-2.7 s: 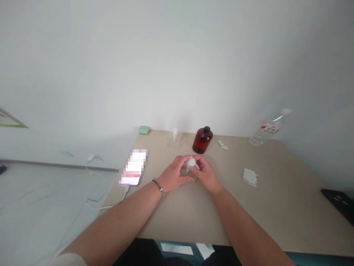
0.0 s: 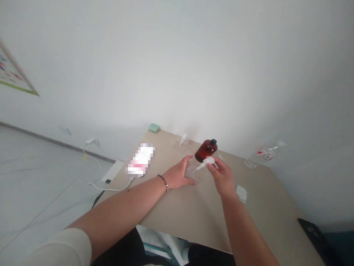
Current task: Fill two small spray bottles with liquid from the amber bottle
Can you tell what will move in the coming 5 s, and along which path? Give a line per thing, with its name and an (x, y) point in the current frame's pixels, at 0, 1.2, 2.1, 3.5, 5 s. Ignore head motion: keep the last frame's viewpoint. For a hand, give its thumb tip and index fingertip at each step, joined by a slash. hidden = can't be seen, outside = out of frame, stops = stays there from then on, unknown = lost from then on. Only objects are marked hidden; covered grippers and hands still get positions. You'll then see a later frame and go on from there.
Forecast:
white spray pump top: (208, 161) (221, 159) hidden (222, 161) (222, 161)
amber bottle: (205, 151) (205, 151) (205, 152) (200, 189) (199, 190)
black bottle cap: (213, 142) (213, 142) (214, 142) (211, 183) (210, 184)
left hand: (195, 185)/(192, 156) (195, 185)/(192, 158) (191, 180)/(190, 156) (211, 209)/(203, 175) (205, 204)/(204, 177)
right hand: (207, 162)/(207, 159) (225, 169)/(220, 159) (210, 140)/(214, 139) (206, 178)/(208, 180) (204, 181)/(201, 176)

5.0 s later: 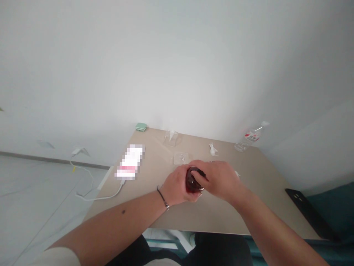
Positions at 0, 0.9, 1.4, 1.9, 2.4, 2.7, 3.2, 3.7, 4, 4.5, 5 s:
clear square spray bottle: (181, 158) (181, 158) (181, 158) (181, 158) (182, 160) (186, 164) (188, 172) (188, 181) stops
amber bottle: (193, 181) (196, 180) (196, 180) (193, 183) (194, 184) (204, 194) (207, 202) (212, 192) (214, 187) stops
black bottle cap: (200, 174) (210, 164) stops
left hand: (199, 193)/(195, 168) (199, 195)/(194, 169) (202, 201)/(191, 164) (182, 165)/(172, 144) (182, 171)/(180, 152) (184, 176)/(184, 155) (187, 185)/(188, 162) (188, 195)/(189, 169) stops
right hand: (194, 172)/(190, 167) (210, 165)/(210, 162) (211, 169)/(211, 160) (200, 194)/(205, 169) (192, 194)/(198, 172) (205, 201)/(205, 178) (208, 209)/(209, 182) unknown

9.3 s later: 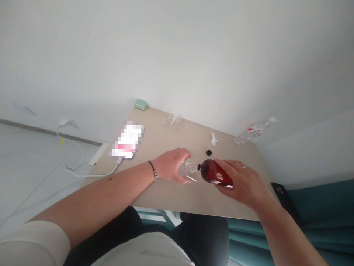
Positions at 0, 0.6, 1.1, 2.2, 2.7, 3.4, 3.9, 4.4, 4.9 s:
amber bottle: (216, 174) (216, 174) (216, 173) (216, 174) (216, 173) (217, 173) (217, 174) (224, 172) (226, 142)
right hand: (220, 180)/(215, 160) (220, 180)/(215, 159) (221, 180)/(215, 159) (220, 180)/(215, 159) (220, 180)/(216, 160) (220, 180)/(215, 159) (220, 181)/(215, 159) (220, 181)/(225, 158) (221, 144)/(233, 128)

